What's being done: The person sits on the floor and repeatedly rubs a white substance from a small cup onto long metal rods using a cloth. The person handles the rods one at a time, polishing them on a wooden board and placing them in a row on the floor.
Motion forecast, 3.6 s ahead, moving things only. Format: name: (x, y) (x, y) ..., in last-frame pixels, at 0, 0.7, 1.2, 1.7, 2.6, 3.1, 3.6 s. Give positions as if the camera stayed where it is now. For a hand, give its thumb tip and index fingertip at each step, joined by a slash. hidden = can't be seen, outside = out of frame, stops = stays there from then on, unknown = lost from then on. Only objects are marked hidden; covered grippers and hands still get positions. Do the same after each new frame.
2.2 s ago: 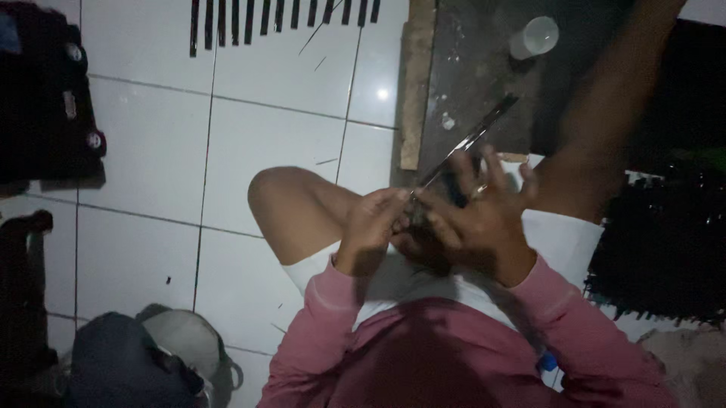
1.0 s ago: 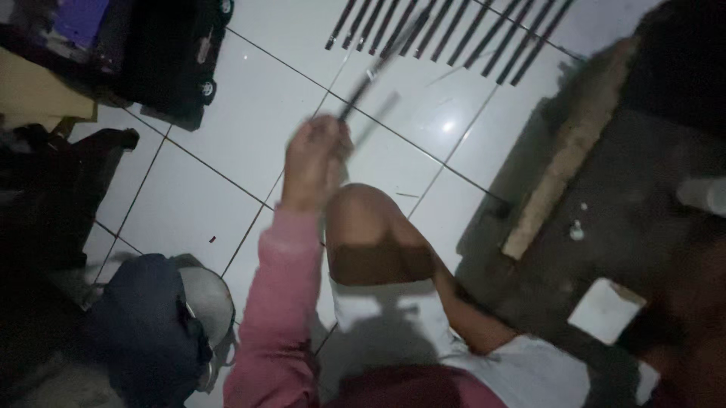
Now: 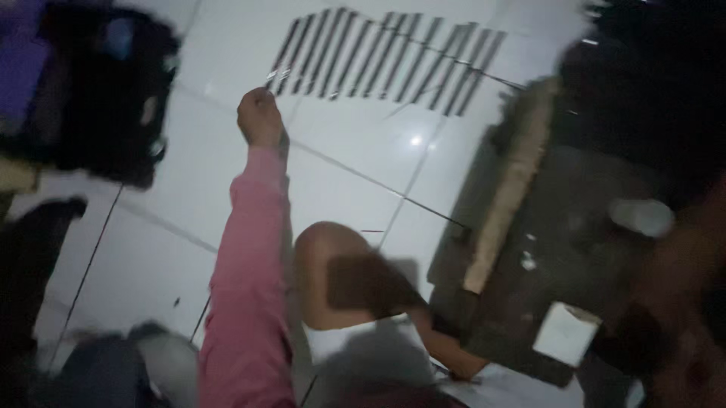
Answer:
thin glossy dark strip: hidden (618, 153) (599, 222) (524, 289) stops
left hand: (267, 86)/(267, 82) (576, 159)/(574, 141) (560, 261)/(556, 240) (461, 335)/(467, 320) (462, 337)/(464, 330) (461, 335)/(464, 329) (459, 332)/(461, 329)
right hand: (670, 338)/(671, 319) (684, 382)/(682, 367) outside/(701, 391) (666, 285)/(680, 261) (648, 268)/(659, 253) (720, 339)/(692, 306) (601, 309)/(584, 281)

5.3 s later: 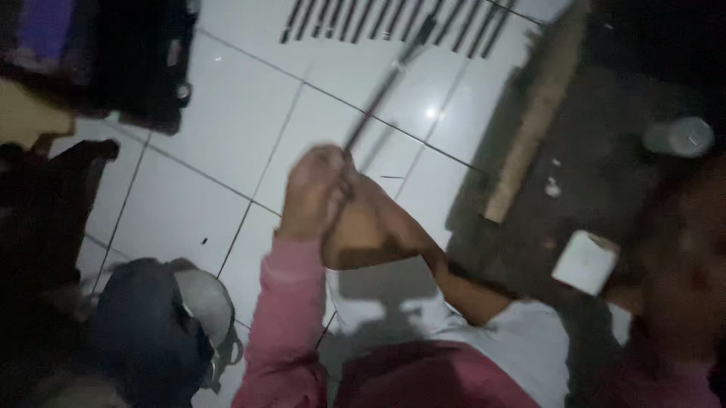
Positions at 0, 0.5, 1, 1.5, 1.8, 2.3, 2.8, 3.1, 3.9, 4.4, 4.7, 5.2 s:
thin glossy dark strip: (389, 82) outside (284, 4) stops
thin glossy dark strip: hidden hidden hidden hidden hidden (676, 69) (688, 76) (609, 209) (551, 227) stops
left hand: (338, 160)/(344, 154) (266, 20)/(269, 16) (269, 42)/(268, 40) (593, 67)/(614, 37) (617, 68)/(616, 49) (611, 68)/(616, 40) (612, 59)/(624, 43) (526, 206)/(529, 199) (473, 250)/(475, 253) stops

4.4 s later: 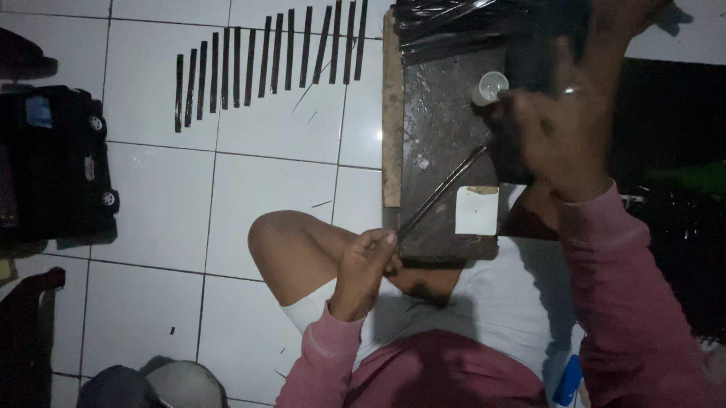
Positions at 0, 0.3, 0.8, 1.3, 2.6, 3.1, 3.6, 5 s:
thin glossy dark strip: (440, 190) (440, 194) (442, 194) (443, 191) (202, 111) (154, 88) (165, 97) (165, 97)
left hand: (392, 239)/(397, 237) (391, 239)/(396, 238) (391, 240)/(397, 241) (387, 239)/(402, 249) (190, 181)/(196, 177) (142, 112)/(147, 111) (174, 106)/(174, 100) (395, 202)/(397, 195)
right hand: (522, 105)/(517, 107) (523, 151)/(493, 152) (457, 209)/(448, 192) (420, 249)/(409, 225) (507, 160)/(498, 140) unknown

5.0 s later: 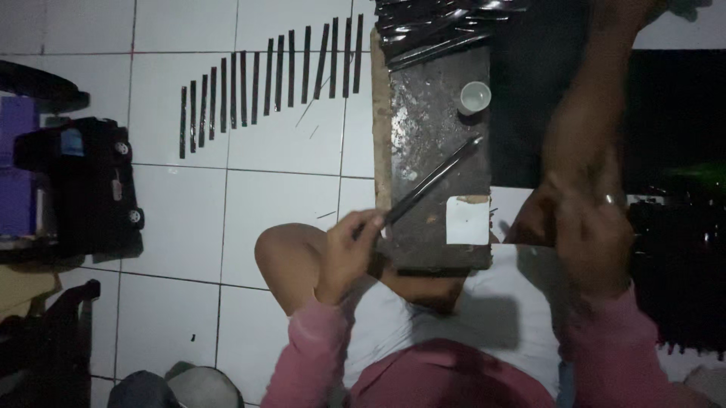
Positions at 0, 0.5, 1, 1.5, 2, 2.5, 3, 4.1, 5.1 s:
thin glossy dark strip: (432, 181) (427, 194) (430, 194) (430, 196) (430, 196) (430, 195) (428, 201) (427, 199) (233, 146)
small translucent plastic cup: (474, 99) (474, 99) (465, 88) (467, 80) (471, 84) stops
left hand: (381, 216)/(384, 209) (382, 250)/(388, 237) (384, 248)/(388, 243) (384, 246)/(388, 242) (383, 247)/(387, 243) (384, 246)/(388, 246) (382, 250)/(387, 246) (368, 249)/(390, 253) (207, 211)/(217, 207)
right hand: (568, 191)/(555, 175) (484, 106)/(496, 101) (473, 104)/(490, 89) (456, 98)/(460, 71) (481, 111)/(489, 81) (478, 112)/(484, 94) (488, 162)/(466, 153) (400, 264)/(390, 243) unknown

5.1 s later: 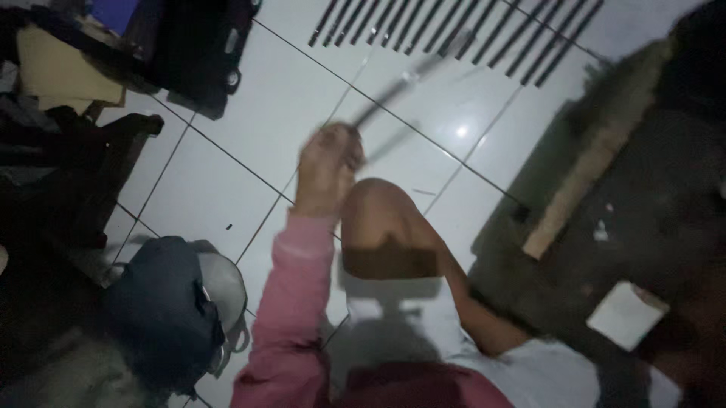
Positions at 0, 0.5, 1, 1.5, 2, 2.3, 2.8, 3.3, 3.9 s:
thin glossy dark strip: (406, 82) outside (315, 13) stops
thin glossy dark strip: hidden hidden hidden outside outside (604, 274) (588, 277) (605, 283) (601, 284)
left hand: (345, 141)/(355, 142) (299, 17)/(299, 13) (310, 24)/(310, 16) (686, 116)/(694, 93) (610, 175)/(611, 160) (526, 293)/(529, 282) (509, 295)/(506, 291) (510, 296)/(509, 307) (508, 291)/(515, 307)

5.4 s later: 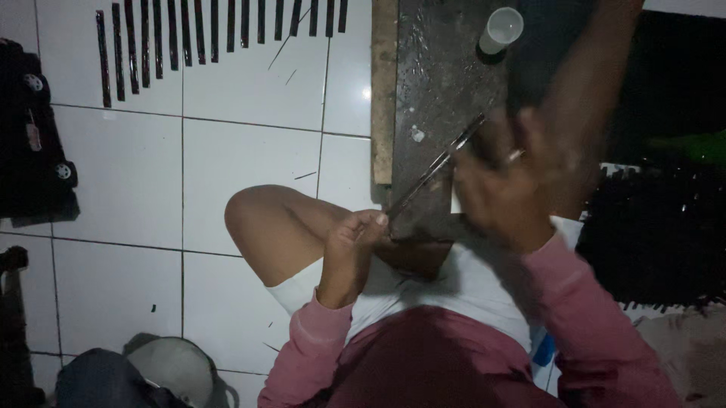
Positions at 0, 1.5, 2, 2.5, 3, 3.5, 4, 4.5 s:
thin glossy dark strip: (437, 165) (323, 83) (358, 71) stops
thin glossy dark strip: hidden hidden hidden hidden outside (454, 39) (427, 150) (429, 151)
left hand: (382, 219)/(390, 220) (344, 137)/(347, 129) (330, 93)/(325, 83) outside outside (393, 73)/(404, 67) (382, 205)/(389, 191) (381, 213)/(388, 201)
right hand: (460, 168)/(453, 146) (542, 150)/(542, 136) (549, 163)/(544, 147) (555, 178)/(548, 158) (550, 185)/(546, 166) (543, 187)/(541, 165) (538, 88)/(535, 56) (517, 34)/(520, 22)

